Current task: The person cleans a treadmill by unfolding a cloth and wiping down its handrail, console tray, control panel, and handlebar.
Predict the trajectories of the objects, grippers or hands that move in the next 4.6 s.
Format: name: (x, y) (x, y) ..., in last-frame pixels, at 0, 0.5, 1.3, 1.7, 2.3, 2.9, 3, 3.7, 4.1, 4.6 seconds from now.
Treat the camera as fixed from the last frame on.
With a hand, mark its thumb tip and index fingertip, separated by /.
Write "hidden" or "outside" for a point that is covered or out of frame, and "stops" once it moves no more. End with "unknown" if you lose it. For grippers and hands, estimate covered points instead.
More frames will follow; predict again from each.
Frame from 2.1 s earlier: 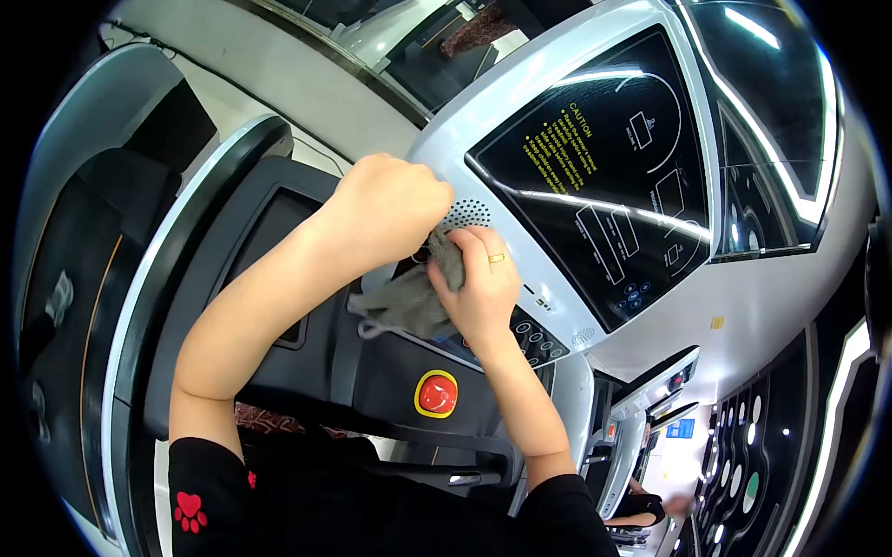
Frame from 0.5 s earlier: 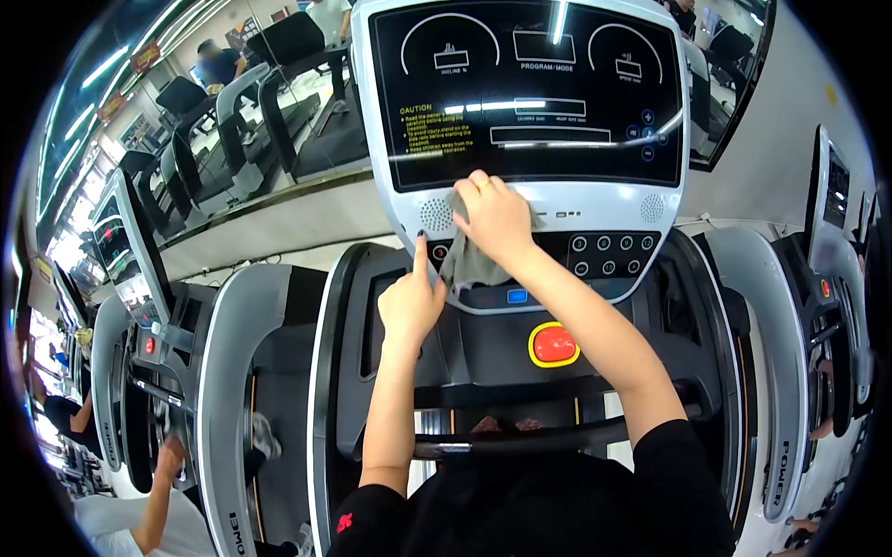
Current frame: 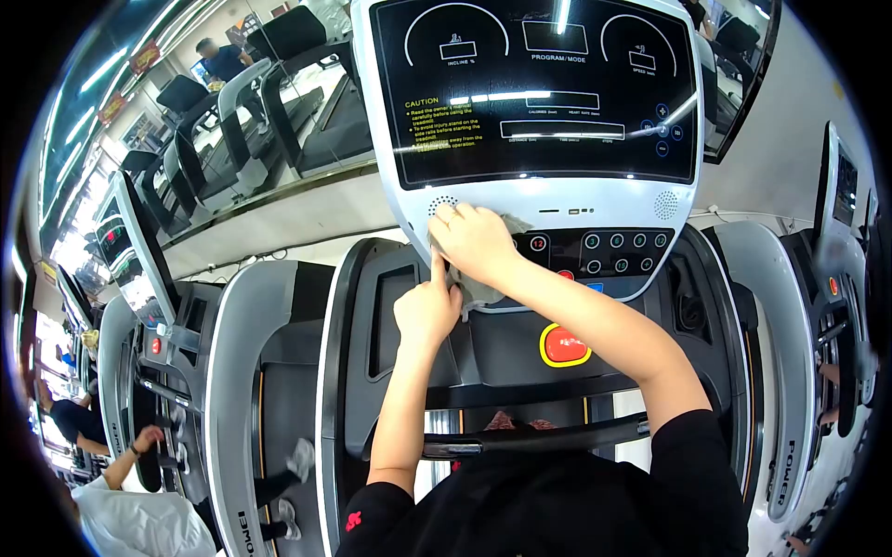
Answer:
grey cleaning cloth: (477, 272) (471, 253) (463, 265) (474, 260) (520, 266) (545, 269) (535, 273) (532, 269) (593, 262) (532, 267)
left hand: (452, 291)/(430, 242) (461, 289)/(433, 240) (453, 292)/(437, 262) (475, 308)/(467, 314) (523, 319)/(508, 329) (520, 323)/(510, 338) (521, 323)/(511, 338) unknown
right hand: (444, 231)/(446, 220) (454, 218)/(456, 198) (443, 235)/(436, 213) (462, 230)/(456, 205) (526, 230)/(530, 207) (556, 233)/(569, 219) (534, 236)/(545, 222) (559, 227)/(574, 217) (618, 223)/(634, 218) (561, 225)/(577, 214)

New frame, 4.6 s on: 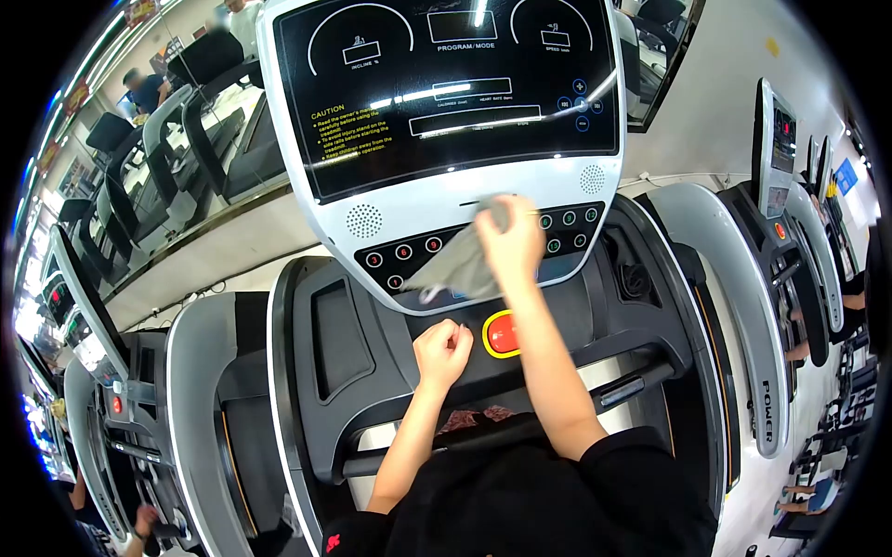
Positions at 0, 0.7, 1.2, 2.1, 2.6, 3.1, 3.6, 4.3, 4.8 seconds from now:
grey cleaning cloth: (461, 263) (418, 290) (609, 269) (602, 244) (612, 220) (609, 225) (603, 241) (594, 247) (595, 218)
left hand: (464, 326)/(452, 342) (465, 326)/(453, 339) (465, 323)/(455, 338) (600, 297)/(591, 311) (600, 299)/(594, 312) (616, 274)/(609, 288) (616, 289)/(611, 297) stops
right hand: (485, 215)/(500, 202) (427, 245)/(437, 228) (629, 240)/(639, 235) (601, 205)/(602, 193) (603, 186)/(606, 172) (601, 189)/(603, 176) (591, 209)/(591, 193) (581, 207)/(582, 187) (586, 185)/(589, 165)

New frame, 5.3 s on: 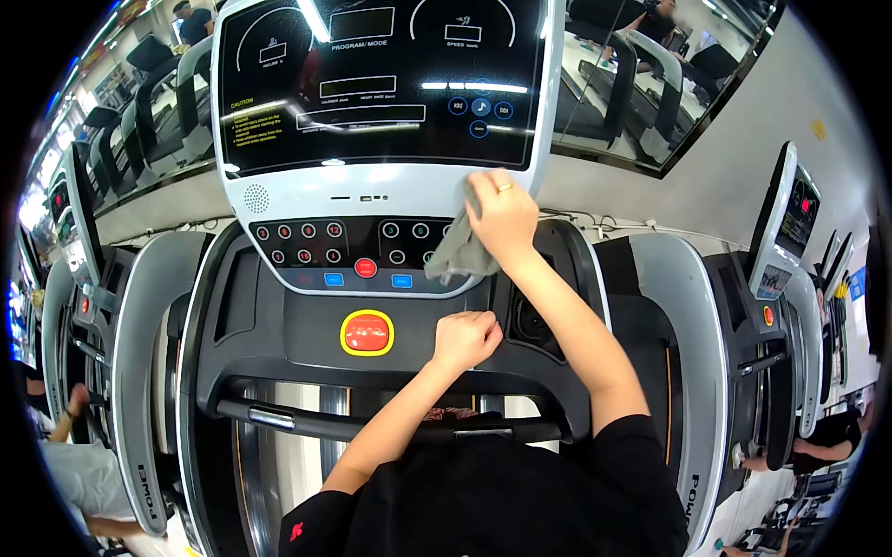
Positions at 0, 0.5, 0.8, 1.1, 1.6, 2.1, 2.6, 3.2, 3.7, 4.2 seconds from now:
grey cleaning cloth: (460, 246) (469, 263) (460, 266) (466, 254) (481, 261) (490, 253) (494, 266) (489, 278) (481, 290) (467, 306)
right hand: (474, 199)/(476, 180) (471, 212)/(469, 193) (470, 217)/(461, 197) (480, 207)/(476, 186) (488, 219)/(482, 199) (505, 211)/(507, 190) (506, 230)/(506, 210) (494, 261)/(496, 246) (475, 289)/(478, 272) (458, 317)/(466, 288)

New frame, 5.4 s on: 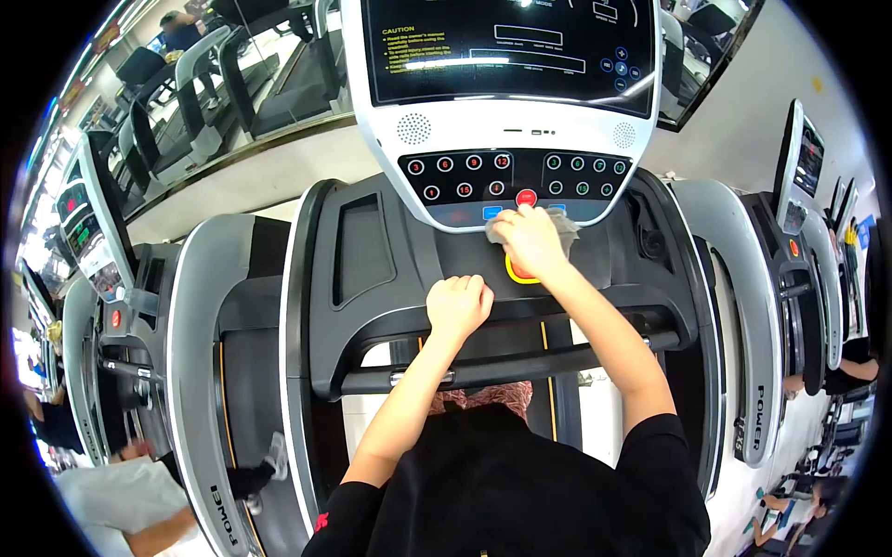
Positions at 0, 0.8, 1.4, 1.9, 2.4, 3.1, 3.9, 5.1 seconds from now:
grey cleaning cloth: (537, 227) (520, 238) (585, 261) (507, 254) (609, 262) (568, 283) (473, 315) (367, 367)
left hand: (483, 285)/(475, 294) (484, 287)/(476, 295) (485, 285)/(478, 296) (484, 288)/(478, 294) (484, 287)/(477, 297) (502, 293)/(493, 300) (444, 350)/(430, 360) (378, 386)/(375, 390)
right hand: (509, 240)/(500, 231) (476, 253)/(470, 246) (569, 233)/(570, 219) (482, 245)/(476, 234) (621, 248)/(622, 232) (583, 270)/(593, 254) (476, 321)/(486, 299) (380, 378)/(367, 360)

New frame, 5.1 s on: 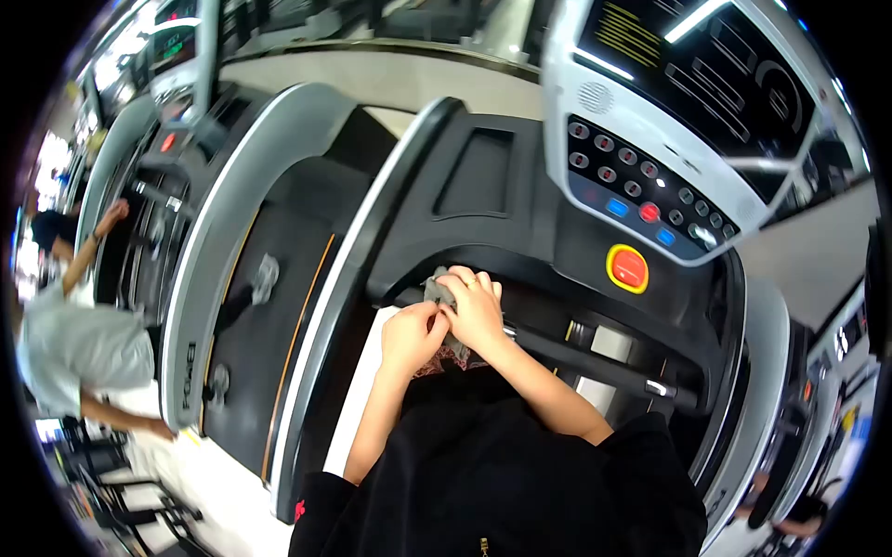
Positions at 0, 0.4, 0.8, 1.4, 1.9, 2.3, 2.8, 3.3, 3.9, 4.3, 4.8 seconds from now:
grey cleaning cloth: (439, 291) (539, 331) (457, 286) (523, 300) (483, 288) (466, 281) (561, 312) (456, 282) (547, 303) (557, 307) (429, 278)
left hand: (443, 315)/(435, 318) (542, 315)/(539, 305) (448, 293)/(442, 283) (511, 313)/(502, 315) (472, 304)/(465, 297) (467, 307)/(459, 306) (554, 335)/(541, 332) (463, 312)/(450, 301) (538, 336)/(532, 320) (544, 340)/(537, 325) (437, 309)/(430, 294)
right hand: (443, 309)/(440, 284) (540, 327)/(553, 303) (460, 301)/(468, 275) (526, 316)/(539, 291) (483, 305)/(500, 280) (481, 300)/(484, 276) (568, 331)/(581, 322) (470, 302)/(478, 286) (552, 323)/(567, 313) (558, 328)/(570, 316) (438, 297)/(444, 281)

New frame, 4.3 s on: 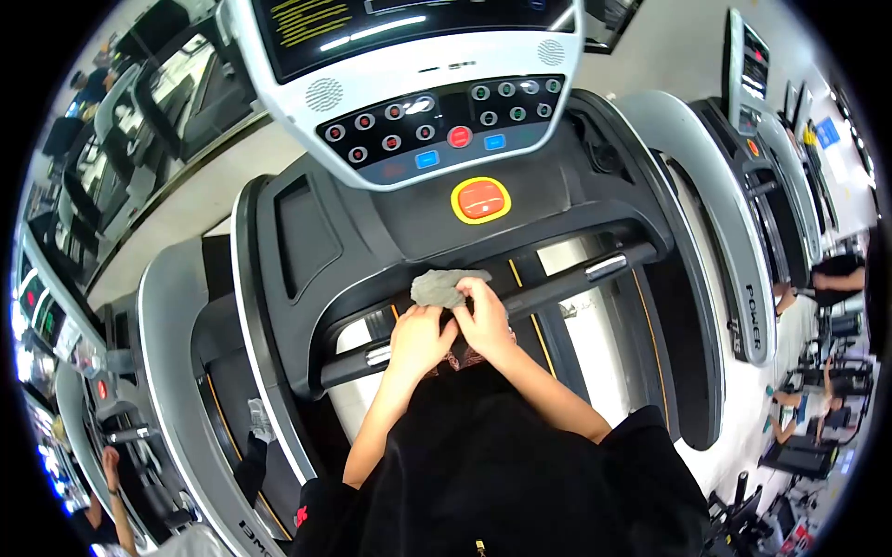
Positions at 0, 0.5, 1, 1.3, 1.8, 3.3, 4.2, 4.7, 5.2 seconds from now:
grey cleaning cloth: (440, 288) (322, 353) (422, 289) (455, 282) (329, 336) (345, 329) (500, 267) (436, 310) (573, 242)
left hand: (453, 324)/(438, 315) (346, 372)/(334, 364) (439, 322)/(424, 312) (475, 318)/(461, 296) (366, 354)/(352, 357) (380, 349)/(366, 347) (525, 304)/(500, 276) (482, 328)/(451, 312) (596, 276)/(577, 261)
right hand: (456, 304)/(458, 287) (340, 362)/(334, 346) (441, 301)/(444, 282) (472, 296)/(475, 278) (354, 341)/(345, 324) (371, 338)/(364, 318) (521, 283)/(515, 265) (472, 316)/(458, 294) (592, 254)/(590, 238)

